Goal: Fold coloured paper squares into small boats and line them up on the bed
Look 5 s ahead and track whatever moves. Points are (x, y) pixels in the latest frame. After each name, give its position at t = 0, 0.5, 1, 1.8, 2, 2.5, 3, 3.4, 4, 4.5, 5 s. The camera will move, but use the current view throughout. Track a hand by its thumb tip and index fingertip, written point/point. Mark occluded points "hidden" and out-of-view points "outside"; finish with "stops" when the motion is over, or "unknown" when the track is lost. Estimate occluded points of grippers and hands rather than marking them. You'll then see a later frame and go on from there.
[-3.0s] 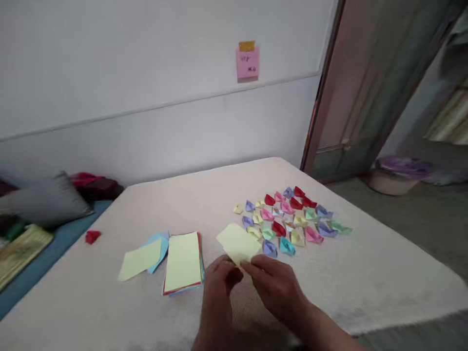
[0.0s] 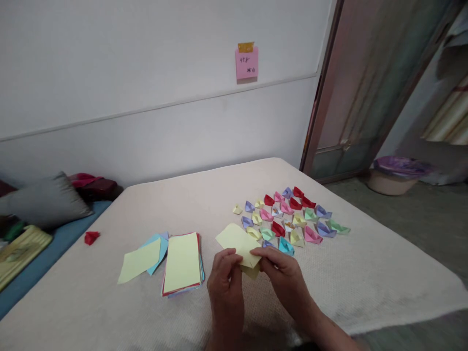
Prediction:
left hand: (238, 263)/(244, 260) (243, 262)/(245, 258) (246, 264)/(239, 250) (242, 266)/(245, 265) (246, 269)/(245, 266) (237, 261)/(232, 250) (247, 269)/(255, 269) (240, 259)/(240, 260) (245, 261)/(247, 262) (242, 270)/(245, 267) (246, 266)/(241, 254)
right hand: (262, 257)/(252, 256) (258, 258)/(255, 253) (256, 260)/(254, 249) (262, 264)/(256, 264) (257, 263)/(256, 267) (256, 260)/(261, 252) (257, 254)/(264, 254) (251, 253)/(253, 255) (250, 262)/(250, 267) (257, 268)/(251, 272) (257, 261)/(255, 261)

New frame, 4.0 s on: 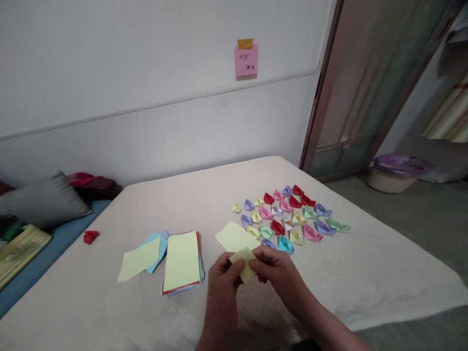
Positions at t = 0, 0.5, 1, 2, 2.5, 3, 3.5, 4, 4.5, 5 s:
left hand: (244, 260)/(247, 261) (242, 269)/(244, 265) (245, 264)/(241, 253) (253, 262)/(255, 267) (250, 269)/(256, 271) (252, 271)/(255, 280) (251, 261)/(255, 273) (246, 262)/(247, 264) (242, 257)/(243, 258) (243, 263)/(241, 254)
right hand: (249, 261)/(250, 266) (257, 267)/(251, 270) (256, 259)/(254, 259) (255, 261)/(253, 265) (255, 269)/(258, 270) (255, 265)/(255, 272) (255, 261)/(258, 270) (254, 262)/(252, 269) (258, 264)/(259, 265) (254, 263)/(257, 262)

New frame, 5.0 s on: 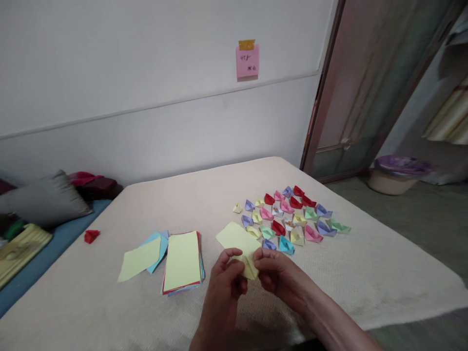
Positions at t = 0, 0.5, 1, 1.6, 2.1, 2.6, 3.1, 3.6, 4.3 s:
left hand: (243, 263)/(241, 254) (256, 272)/(249, 257) (249, 269)/(252, 264) (243, 264)/(251, 261) (245, 265)/(250, 264) (246, 266)/(251, 264) (249, 268)/(248, 254) (242, 261)/(245, 259) (237, 262)/(239, 257)
right hand: (255, 263)/(257, 263) (255, 261)/(258, 255) (256, 262)/(259, 256) (254, 267)/(245, 257) (259, 263)/(252, 264) (258, 264)/(248, 262) (257, 263)/(248, 262) (255, 263)/(246, 261) (250, 266)/(241, 259)

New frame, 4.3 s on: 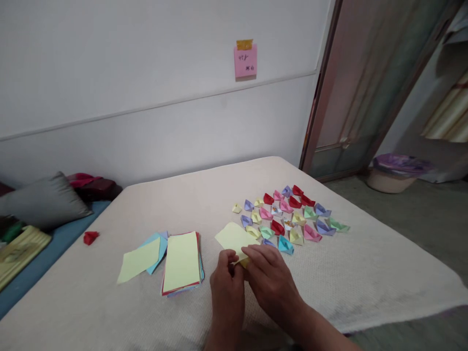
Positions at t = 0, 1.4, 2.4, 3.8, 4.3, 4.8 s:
left hand: (237, 263)/(238, 257) (246, 263)/(247, 274) (247, 260)/(249, 269) (251, 277)/(250, 266) (250, 278)/(249, 265) (249, 273)/(248, 263)
right hand: (249, 266)/(240, 259) (256, 263)/(246, 264) (259, 253)/(255, 248) (257, 265)/(251, 258) stops

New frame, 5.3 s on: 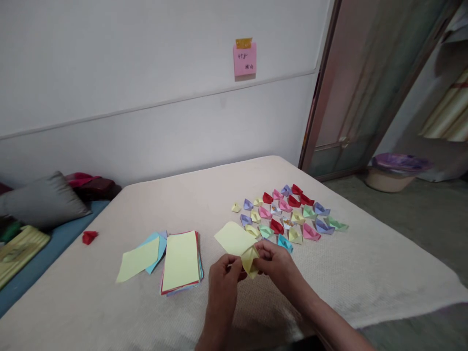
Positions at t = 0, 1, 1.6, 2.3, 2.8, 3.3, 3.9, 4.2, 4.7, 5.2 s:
small yellow folded paper boat: (249, 261) (238, 257) (233, 232) (224, 209) stops
pale yellow paper sheet: (235, 239) (235, 239) (235, 239) (235, 239) (231, 236) (224, 234) (256, 251) (256, 253) (246, 250) (249, 254)
left hand: (244, 258)/(247, 264) (234, 259)/(238, 267) (225, 234)/(228, 240) (219, 210)/(216, 212) (239, 252)/(237, 252) (226, 247)/(229, 252) (238, 259)/(236, 245) (236, 247)/(237, 241) (235, 249)/(233, 238) (236, 251)/(237, 242)
right hand: (257, 261)/(253, 256) (284, 223)/(285, 222) (289, 224)/(288, 224) (285, 226)/(283, 225) (280, 227)/(277, 226) (263, 237)/(258, 233) (267, 248)/(255, 245) (266, 249)/(260, 243) (267, 241)/(262, 237) (265, 247)/(260, 247)

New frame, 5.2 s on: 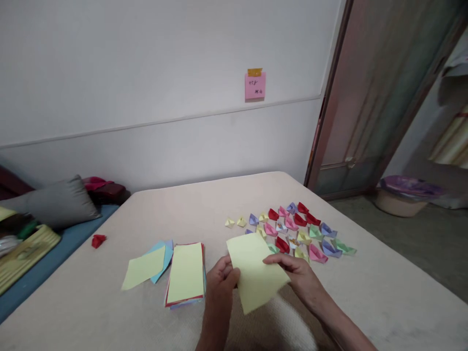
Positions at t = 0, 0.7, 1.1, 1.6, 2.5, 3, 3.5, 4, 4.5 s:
pale yellow paper sheet: (256, 271) (253, 257) (259, 269) (259, 264) (250, 259) (251, 254) (252, 254) (254, 255) (255, 256)
left hand: (242, 267)/(243, 257) (245, 267)/(245, 256) (246, 268)/(243, 259) (255, 276)/(250, 269) (242, 270)/(244, 259) (248, 274)/(247, 259) (249, 270)/(247, 262) stops
right hand: (271, 266)/(266, 265) (265, 267)/(271, 263) (267, 274)/(263, 252) (262, 272)/(263, 261) (265, 273)/(261, 263) (266, 268)/(265, 267) (261, 264)/(269, 274) (263, 266)/(272, 277) (251, 274)/(255, 276)

